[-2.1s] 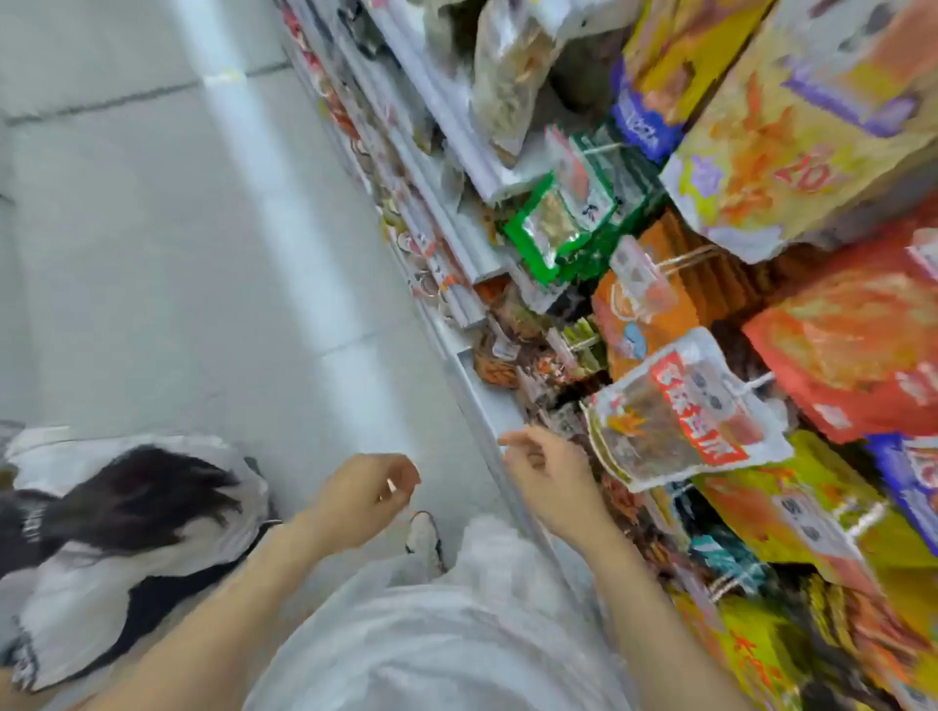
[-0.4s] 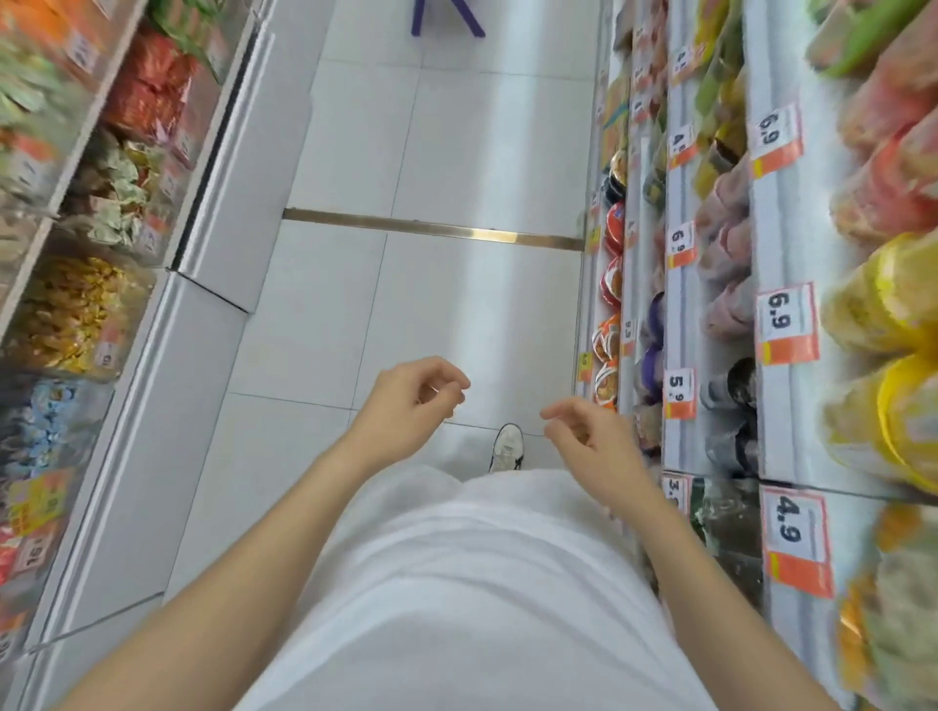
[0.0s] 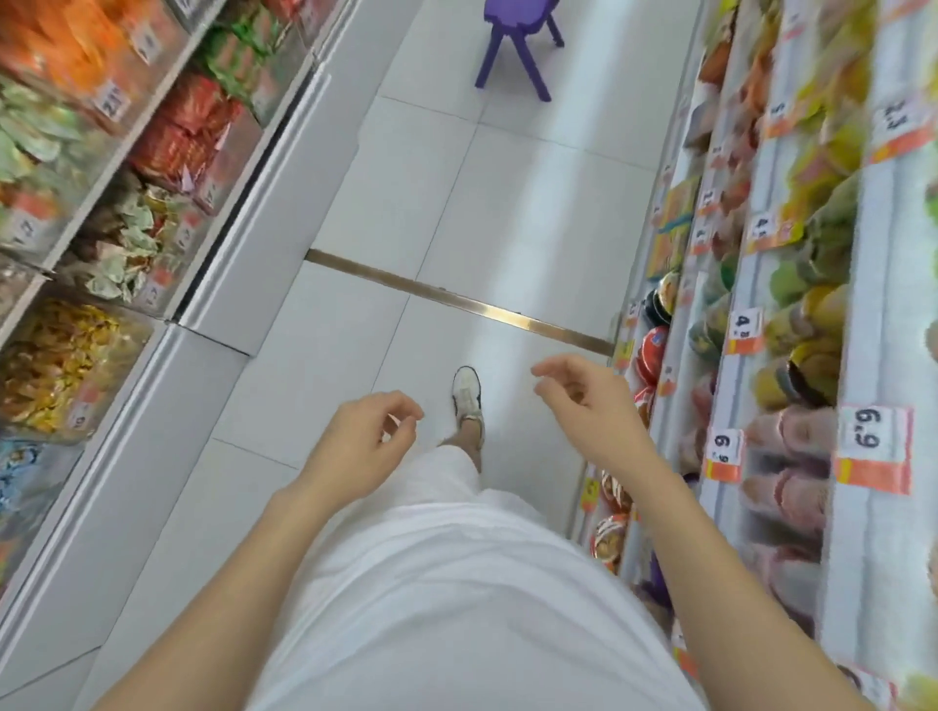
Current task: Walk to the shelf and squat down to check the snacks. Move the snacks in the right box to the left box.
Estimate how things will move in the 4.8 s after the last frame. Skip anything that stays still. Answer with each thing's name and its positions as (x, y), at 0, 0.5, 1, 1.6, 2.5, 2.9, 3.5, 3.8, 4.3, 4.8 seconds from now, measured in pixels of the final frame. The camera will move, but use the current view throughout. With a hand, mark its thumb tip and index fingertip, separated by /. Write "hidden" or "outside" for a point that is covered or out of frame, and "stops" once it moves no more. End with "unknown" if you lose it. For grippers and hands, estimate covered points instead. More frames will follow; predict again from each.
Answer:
left hand: (409, 422)/(422, 424) (494, 57)/(506, 57) outside outside outside outside outside outside outside outside
right hand: (546, 386)/(532, 378) (586, 121)/(573, 117) outside outside outside outside outside outside outside outside

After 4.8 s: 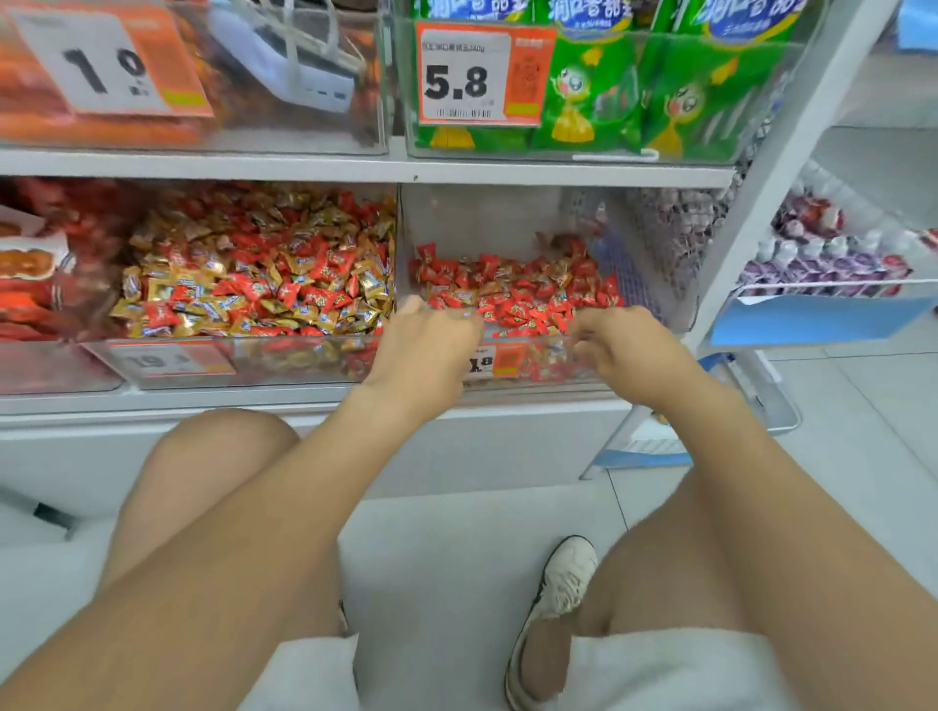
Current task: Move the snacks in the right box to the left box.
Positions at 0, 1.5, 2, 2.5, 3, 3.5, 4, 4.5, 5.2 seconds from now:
clear plastic candy bin (24.8 price tag): (531, 290) (539, 308) stops
clear plastic candy bin (19.8 price tag): (252, 281) (241, 291) (236, 309) stops
gold-wrapped candy: hidden hidden hidden hidden (492, 318) (529, 387) (503, 398) (518, 346) hidden
left hand: (440, 359)/(457, 350) (146, 374)/(167, 349) (344, 350)/(352, 345) (414, 338)/(407, 329) (430, 410)/(440, 369) (397, 382)/(426, 373) (430, 403)/(428, 370) (411, 378)/(427, 372) (435, 372)/(416, 306)
right hand: (585, 346)/(573, 353) (283, 353)/(309, 357) (428, 308)/(409, 316) (468, 368)/(457, 357) (497, 319)/(480, 292) (535, 397)/(513, 375) (515, 401)/(530, 396) (535, 354)/(539, 335) (493, 333)/(492, 316)

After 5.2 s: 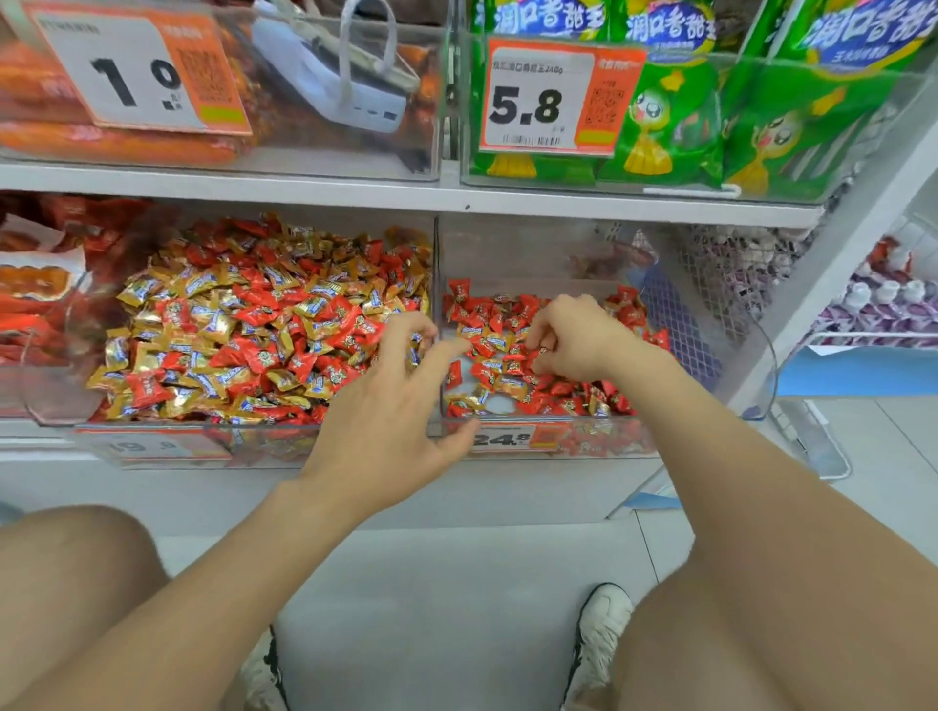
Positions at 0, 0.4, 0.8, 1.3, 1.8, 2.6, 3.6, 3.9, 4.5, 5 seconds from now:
red-wrapped candy: hidden (420, 327) (253, 473) (216, 457) (201, 460) (327, 386) hidden hidden hidden hidden
left hand: (477, 421)/(458, 347) (301, 426)/(319, 419) (103, 494)/(53, 463) (110, 456)/(94, 454) (90, 451)/(97, 468) (156, 482)/(183, 441) (562, 391)/(533, 411) (545, 426)/(549, 370) (570, 386)/(550, 366) (533, 365)/(559, 358)
right hand: (532, 370)/(532, 351) (397, 347)/(406, 307) (250, 483)/(239, 459) (218, 464)/(219, 447) (203, 471)/(213, 462) (322, 397)/(316, 373) (645, 401)/(637, 382) (623, 417)/(577, 369) (578, 335)/(603, 357) (578, 337)/(591, 359)

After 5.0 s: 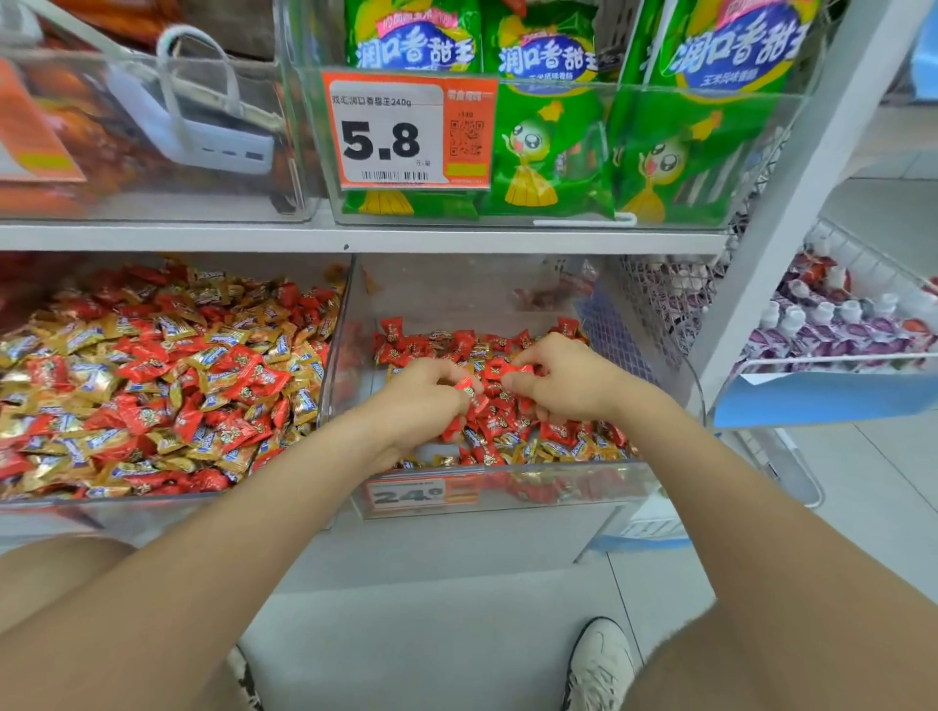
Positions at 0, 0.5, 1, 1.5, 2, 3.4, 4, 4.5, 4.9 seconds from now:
handful of red candies: (463, 390) (249, 341) (82, 354) hidden hidden hidden hidden hidden hidden
handful of red candies: (513, 372) (346, 340) (99, 335) hidden hidden hidden hidden hidden hidden
handful of red candies: hidden hidden hidden hidden hidden (500, 421) (522, 394) (504, 424) (504, 429)
left hand: (451, 408)/(480, 399) (242, 356)/(261, 325) (75, 396)/(74, 323) (367, 411)/(398, 400) (402, 440)/(434, 413) (408, 442)/(411, 444) (437, 443)/(470, 433) (431, 456)/(452, 433) (465, 438)/(459, 417)
right hand: (503, 375)/(519, 397) (347, 336)/(317, 343) (93, 336)/(80, 302) (459, 361)/(427, 376) (475, 468)/(451, 415) (480, 451)/(510, 432) (519, 401)/(542, 413) (488, 452)/(486, 430) (498, 446)/(509, 434)

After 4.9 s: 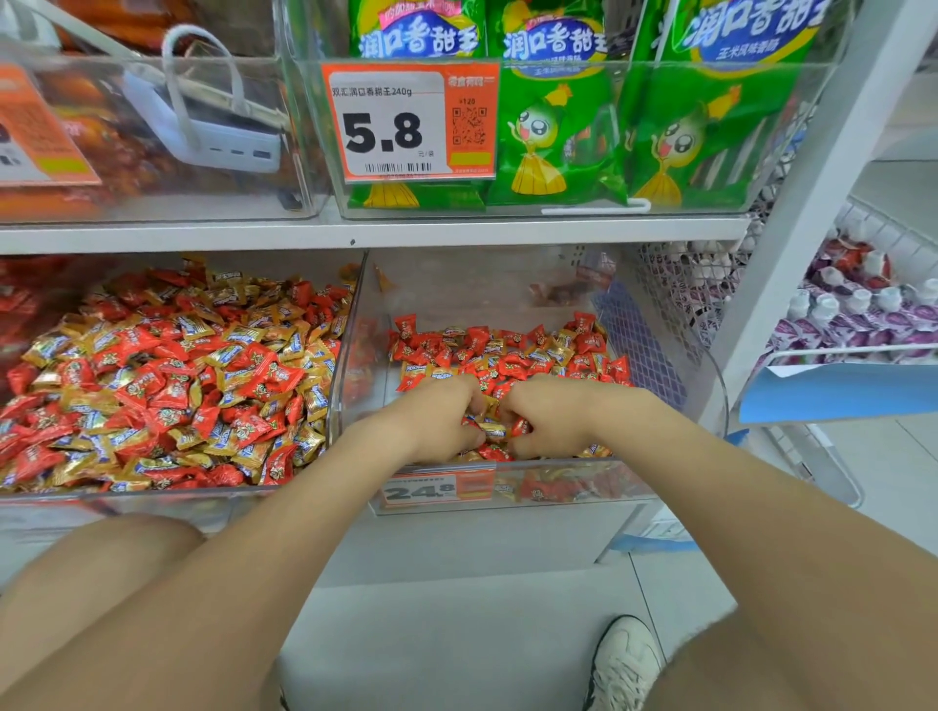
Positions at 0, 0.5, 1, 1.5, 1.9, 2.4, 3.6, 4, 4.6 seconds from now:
handful of red candies: (482, 413) (487, 418) (501, 391) (301, 337) (185, 346) hidden hidden hidden hidden
handful of red candies: (517, 425) (544, 386) (546, 438) (439, 336) (239, 320) hidden hidden hidden hidden
handful of red candies: hidden hidden hidden hidden hidden hidden hidden (484, 390) (496, 414)
left hand: (478, 434)/(472, 413) (475, 454)/(502, 447) (500, 396)/(463, 420) (318, 330)/(303, 354) (214, 366)/(205, 326) (342, 385)/(349, 377) (458, 444)/(439, 400) (469, 441)/(461, 397) (518, 433)/(490, 428)
right hand: (512, 442)/(523, 430) (517, 395)/(558, 413) (537, 481)/(544, 481) (399, 329)/(415, 361) (229, 329)/(233, 308) (415, 369)/(394, 381) (609, 392)/(616, 382) (601, 458)/(599, 429) (598, 457)/(599, 462)

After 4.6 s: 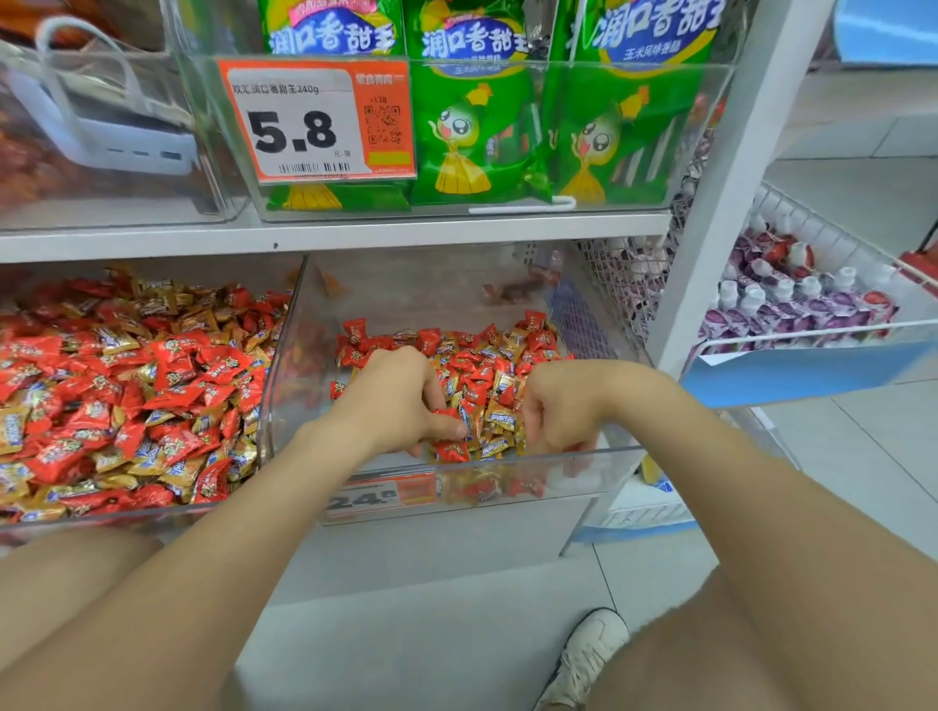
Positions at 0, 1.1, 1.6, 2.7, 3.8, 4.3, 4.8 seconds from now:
handful of red candies: (443, 415) hidden (467, 393) (457, 400) (454, 412) (437, 387) (465, 403)
handful of red candies: (525, 410) (530, 367) (514, 386) (499, 367) (504, 383) (473, 385) (501, 364)
left hand: (465, 433)/(437, 430) (491, 474)/(441, 462) (461, 387)/(435, 414) (454, 404)/(465, 410) (467, 438)/(457, 417) (430, 384)/(419, 398) (463, 404)/(459, 400)
right hand: (545, 452)/(546, 457) (537, 377)/(527, 385) (508, 428)/(530, 419) (487, 363)/(524, 388) (514, 391)/(525, 402) (498, 413)/(480, 399) (487, 373)/(507, 381)

